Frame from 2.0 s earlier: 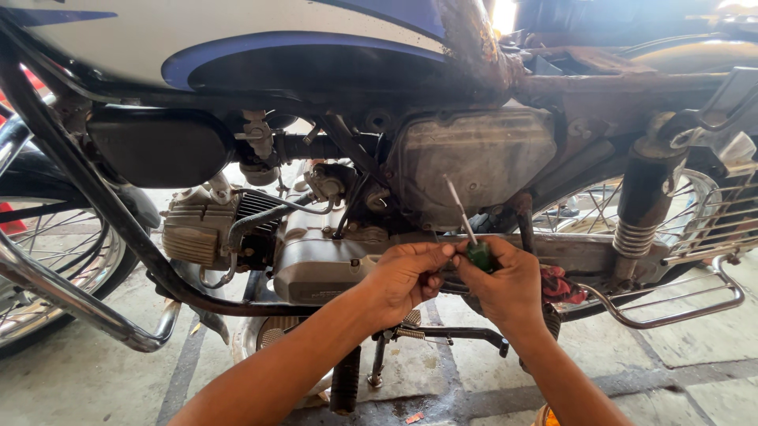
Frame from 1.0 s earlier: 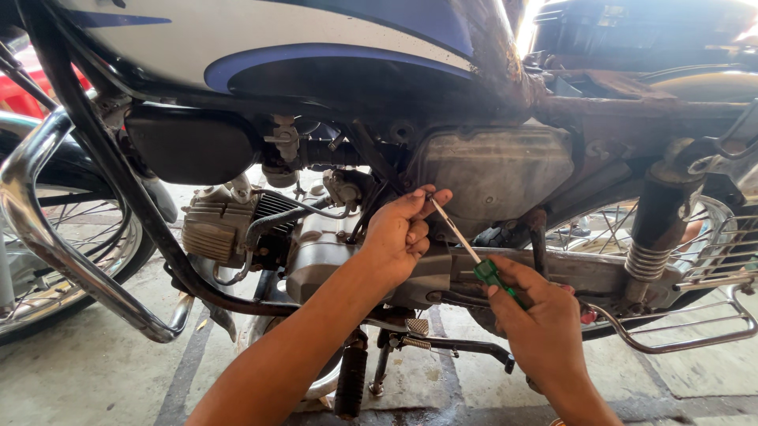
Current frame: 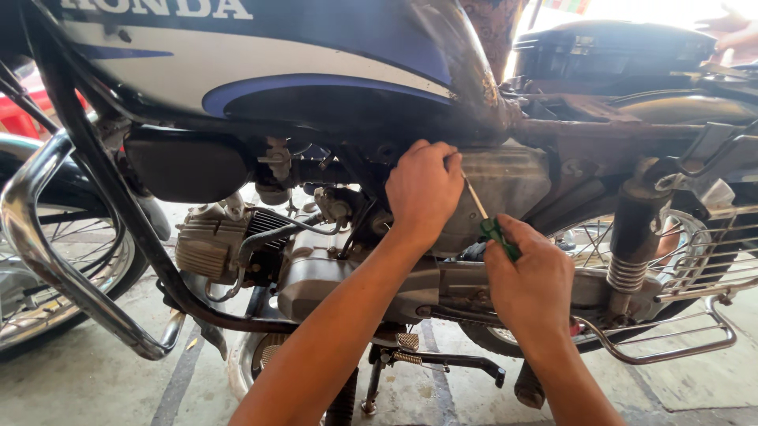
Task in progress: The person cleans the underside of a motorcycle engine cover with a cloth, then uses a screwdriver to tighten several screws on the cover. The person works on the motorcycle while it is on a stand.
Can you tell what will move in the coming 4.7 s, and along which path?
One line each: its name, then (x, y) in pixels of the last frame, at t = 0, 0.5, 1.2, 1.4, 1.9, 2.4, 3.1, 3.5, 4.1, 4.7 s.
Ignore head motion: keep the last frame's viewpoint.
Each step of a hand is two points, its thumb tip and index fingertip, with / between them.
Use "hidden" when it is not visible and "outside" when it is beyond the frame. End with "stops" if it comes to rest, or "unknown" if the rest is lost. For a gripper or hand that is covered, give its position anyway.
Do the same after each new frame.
green-handled screwdriver: (488, 225) (472, 223) (483, 201) (499, 197) (512, 183) (518, 189) (520, 177) (527, 180) (532, 185) (518, 191)
small metal screw: (452, 171) (451, 159) (459, 158) (462, 155) (470, 153) (462, 153) (467, 150) (469, 153) stops
left hand: (457, 157)/(452, 156) (447, 161)/(445, 153) (452, 170)/(452, 151) (454, 173)/(453, 151) (495, 178)/(518, 179) (501, 166)/(523, 175) (535, 178)/(551, 176) (524, 169)/(551, 173) (516, 165)/(534, 170) (512, 176)/(533, 184)
right hand: (493, 242)/(504, 216) (475, 248)/(486, 219) (487, 242)/(496, 207) (505, 212)/(509, 185) (524, 189)/(538, 162) (539, 205)/(568, 213) (552, 216)/(594, 202) (565, 207)/(614, 214) (585, 265)/(606, 245) (539, 233)/(567, 202)

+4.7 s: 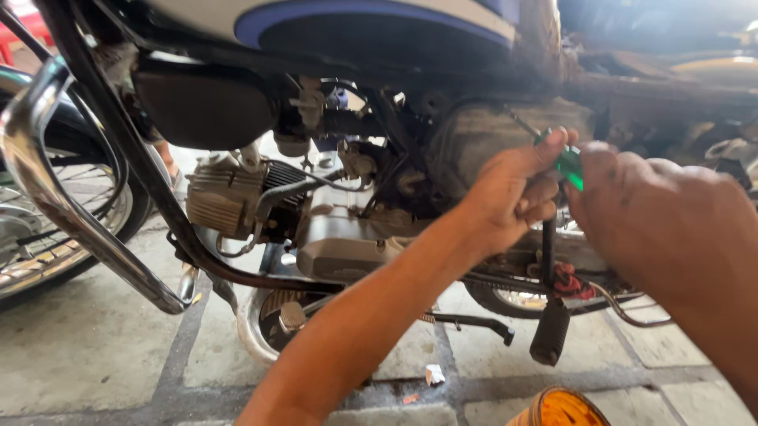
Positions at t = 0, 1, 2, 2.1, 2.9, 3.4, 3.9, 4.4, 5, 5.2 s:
green-handled screwdriver: (559, 151) (526, 141) (540, 142) (550, 133) (549, 150) (550, 145) (550, 141) (558, 143) (562, 145) (555, 141)
left hand: (553, 135)/(572, 145) (526, 133)/(553, 130) (527, 126)/(551, 133) (530, 126)/(552, 133) (541, 133)/(565, 138) (542, 130)/(566, 134) (541, 122)/(566, 130) (550, 127)/(577, 132) (549, 127)/(575, 134) (543, 119)/(569, 128)
right hand: (581, 196)/(613, 164) (565, 172)/(573, 157) (584, 168)/(598, 161) (569, 164)/(579, 160) (597, 189)/(608, 169) (579, 176)/(602, 159) (582, 166)/(597, 143) (607, 174)/(631, 172) (601, 179)/(595, 160) (574, 167)/(578, 156)

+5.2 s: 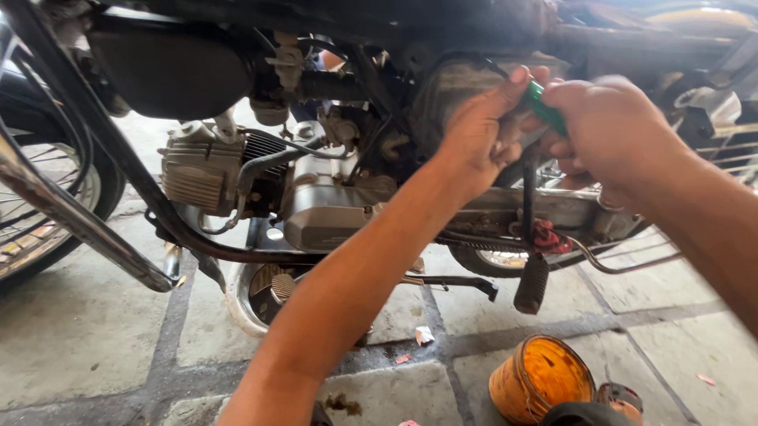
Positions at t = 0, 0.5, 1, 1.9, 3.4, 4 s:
green-handled screwdriver: (533, 95) (541, 103) (543, 92) (541, 98) (598, 235) (500, 284)
left hand: (521, 72)/(546, 81) (524, 80)/(548, 87) (527, 75)/(554, 83) (530, 79)/(563, 85) (455, 363)/(461, 367) (444, 186)/(447, 181)
right hand: (551, 120)/(555, 108) (555, 113)/(573, 125) (563, 119)/(567, 112) (558, 133)/(576, 134) (608, 275)/(579, 267) (525, 330)/(516, 316)

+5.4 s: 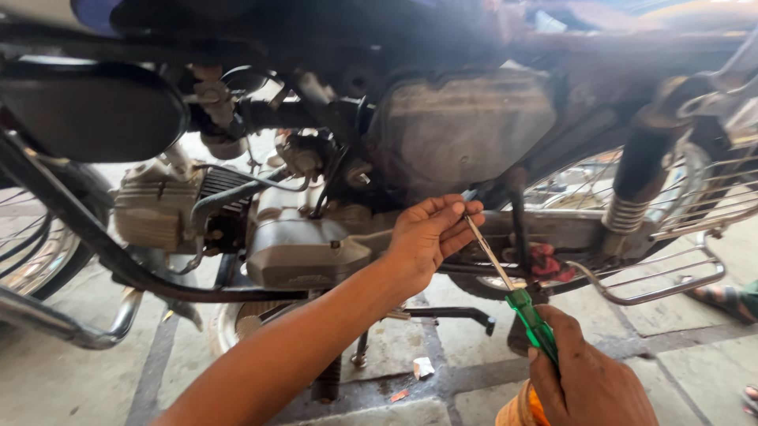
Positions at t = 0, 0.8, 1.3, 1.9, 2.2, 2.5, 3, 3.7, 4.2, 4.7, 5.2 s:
green-handled screwdriver: (519, 298) (593, 161) (604, 146) (619, 125) (633, 137) (641, 124) (649, 121) (640, 123) (642, 128) (648, 123) (649, 122)
small metal screw: (464, 212) (543, 93) (541, 88) (553, 84) (558, 89) (558, 86) (562, 86) (556, 85) (558, 87) stops
left hand: (460, 203)/(463, 200) (555, 124)/(536, 90) (560, 139)/(529, 88) (613, 132)/(648, 135) (637, 128)/(663, 132) (644, 118)/(672, 117) (668, 116)/(696, 119) (676, 123)/(679, 133) (670, 119)/(675, 134) (673, 123)/(672, 130) (658, 117)/(680, 104)
right hand: (538, 349)/(551, 308) (610, 199)/(618, 165) (628, 180)/(634, 148) (657, 135)/(658, 129) (665, 177)/(714, 144) (709, 153)/(733, 171) (725, 147)/(749, 163) (688, 151)/(739, 135) (689, 165)/(728, 157) (721, 149)/(750, 153) (717, 162)/(731, 192)

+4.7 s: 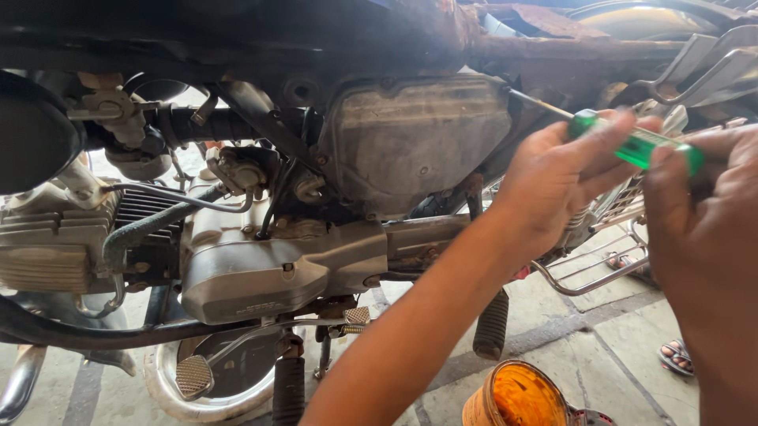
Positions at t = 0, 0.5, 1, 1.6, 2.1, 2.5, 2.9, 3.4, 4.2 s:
green-handled screwdriver: (592, 127) (593, 126) (599, 132) (591, 130) (594, 130) (587, 142) (594, 131) stops
left hand: (614, 127)/(611, 132) (604, 122)/(620, 108) (613, 130)/(625, 123) (605, 129)/(618, 120) (602, 149)/(612, 123) (592, 139)/(610, 120) (595, 135)/(608, 123) (595, 137)/(610, 121) (595, 127)/(616, 119)
right hand: (661, 155)/(685, 157) (654, 165)/(664, 191) (661, 158)/(679, 177) (656, 147)/(664, 171) (696, 136)/(685, 178) (632, 185)/(671, 158) (648, 162)/(671, 167) (644, 175)/(661, 167) (627, 151)/(635, 173)

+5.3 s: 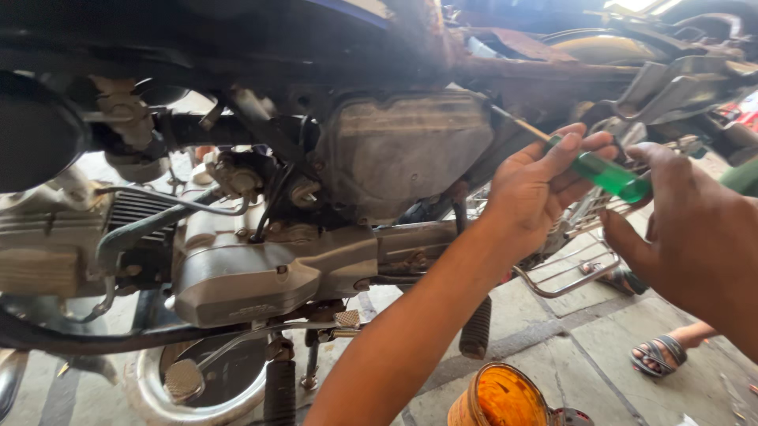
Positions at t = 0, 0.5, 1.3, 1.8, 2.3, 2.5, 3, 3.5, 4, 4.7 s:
right hand: (610, 203)/(642, 165) (607, 174)/(644, 157) (619, 192)/(637, 187) (615, 199)/(655, 178) (602, 202)/(639, 192) (604, 177)/(620, 194) (592, 202)/(617, 215) (620, 166)/(630, 190) (613, 189)/(665, 182) (594, 192)/(605, 186)

